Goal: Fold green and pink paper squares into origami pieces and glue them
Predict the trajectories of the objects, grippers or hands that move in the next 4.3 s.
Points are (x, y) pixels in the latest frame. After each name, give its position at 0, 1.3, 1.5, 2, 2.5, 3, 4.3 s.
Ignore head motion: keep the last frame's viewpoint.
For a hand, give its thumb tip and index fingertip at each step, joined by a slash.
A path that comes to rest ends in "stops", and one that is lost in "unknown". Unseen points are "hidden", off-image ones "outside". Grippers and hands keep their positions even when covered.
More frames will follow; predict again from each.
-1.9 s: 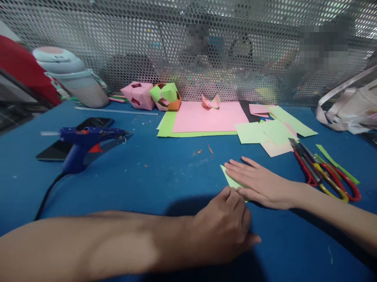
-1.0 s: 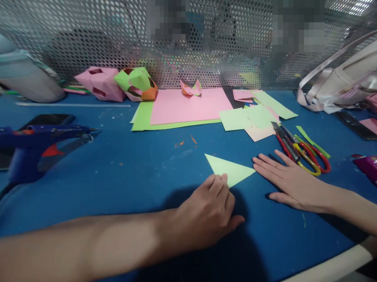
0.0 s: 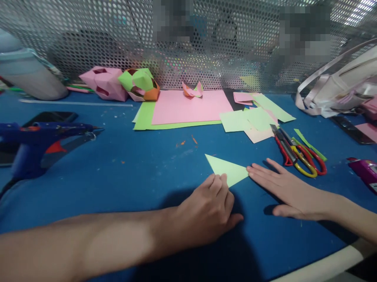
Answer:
light green paper square: (228, 170) (223, 167) (229, 170) (227, 169) (233, 161) (237, 170) (232, 167)
left hand: (240, 218)/(229, 192) (238, 217)/(230, 190) (237, 212)/(229, 190) (217, 177)/(227, 153) (223, 151)/(222, 155) (230, 170)/(231, 156) (213, 156)/(216, 160)
right hand: (269, 219)/(248, 174) (247, 229)/(228, 180) (259, 212)/(244, 173) (242, 177)/(234, 155) (243, 161)/(241, 146) (250, 167)/(244, 142) (244, 168)/(235, 155)

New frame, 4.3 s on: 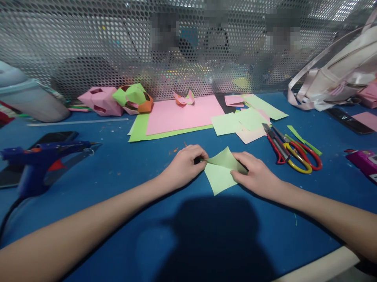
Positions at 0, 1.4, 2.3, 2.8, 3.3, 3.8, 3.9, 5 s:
light green paper square: (223, 170) (222, 177) (229, 172) (226, 174) (223, 170) (224, 173) (224, 173) (234, 181)
left hand: (204, 160)/(206, 164) (208, 167)/(210, 168) (222, 173)/(224, 163) (226, 171)/(226, 166) (221, 164)/(221, 155) (217, 168)/(221, 160) (217, 168)/(220, 161) (206, 147)/(221, 160)
right hand: (235, 170)/(225, 158) (246, 173)/(231, 169) (240, 160)/(235, 150) (239, 166)/(234, 153) (238, 161)/(237, 153) (238, 160)/(240, 161) (238, 161)/(239, 161) (241, 159)/(236, 157)

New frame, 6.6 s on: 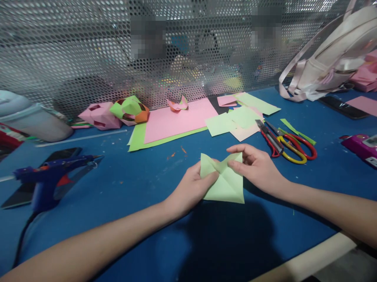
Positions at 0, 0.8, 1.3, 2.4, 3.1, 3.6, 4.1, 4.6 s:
light green paper square: (223, 178) (227, 186) (222, 185) stops
left hand: (221, 172)/(221, 167) (223, 174)/(228, 174) (224, 174)/(223, 177) (222, 175)/(225, 180) (217, 181)/(226, 175) (223, 173)/(222, 174) (221, 174)/(222, 176) (221, 176)/(223, 177)
right hand: (230, 162)/(228, 153) (228, 165)/(229, 169) (223, 180)/(222, 173) (231, 174)/(223, 177) (233, 178)/(222, 177) (232, 179)/(217, 178) (224, 173)/(222, 174) (228, 175)/(222, 175)

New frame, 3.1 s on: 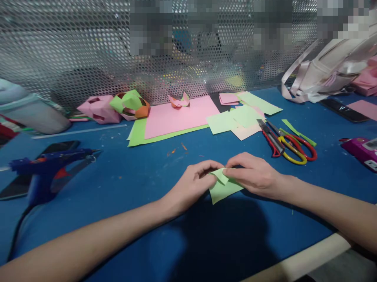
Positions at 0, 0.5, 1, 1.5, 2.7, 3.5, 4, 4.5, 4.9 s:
left hand: (218, 178)/(227, 173) (224, 171)/(223, 171) (222, 171)/(222, 174) (222, 174)/(224, 175) (224, 172)/(226, 173) (222, 169)/(222, 173) (223, 173)/(221, 177) (218, 171)/(211, 174) (223, 174)/(216, 175)
right hand: (234, 176)/(223, 175) (233, 177)/(218, 176) (226, 171)/(223, 172) (229, 172)/(223, 173) (231, 176)/(222, 169) (229, 168)/(226, 170) (228, 172)/(225, 174) (226, 174)/(222, 160) (229, 169)/(223, 151)

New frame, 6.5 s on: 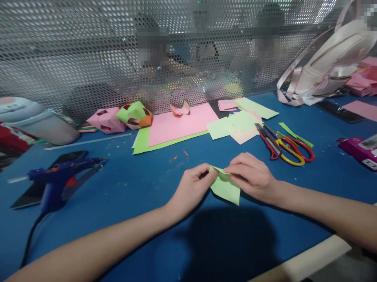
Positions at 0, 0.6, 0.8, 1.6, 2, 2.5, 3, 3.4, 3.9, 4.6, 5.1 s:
left hand: (219, 171)/(219, 181) (218, 171)/(217, 181) (219, 171)/(216, 183) (219, 173)/(219, 181) (218, 174)/(221, 179) (216, 170)/(227, 165) (218, 170)/(228, 167) (219, 172)/(225, 166) (221, 173)/(229, 169) (221, 176)/(229, 175) (221, 175)/(228, 173)
right hand: (232, 173)/(226, 174) (232, 175)/(227, 177) (234, 170)/(232, 174) (227, 167)/(225, 171) (225, 178)/(224, 177) (226, 174)/(227, 174) (227, 173)/(227, 174) (227, 172)/(228, 176) (227, 173)/(225, 178) (230, 178)/(224, 179) (229, 178)/(226, 181)

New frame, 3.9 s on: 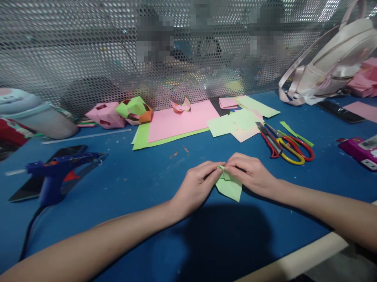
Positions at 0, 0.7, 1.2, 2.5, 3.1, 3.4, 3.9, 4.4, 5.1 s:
left hand: (222, 170)/(229, 166) (222, 173)/(230, 172) (222, 172)/(228, 170) (221, 171)/(227, 174) (221, 173)/(225, 176) (221, 171)/(225, 172) (219, 170)/(222, 172) (219, 172)/(222, 176) (223, 177)/(224, 182)
right hand: (228, 170)/(226, 175) (230, 175)/(225, 176) (229, 175)/(226, 178) (230, 171)/(229, 175) (229, 173)/(227, 178) (229, 176)/(226, 178) (229, 172)/(227, 177) (228, 178)/(228, 181) (228, 176)/(230, 179)

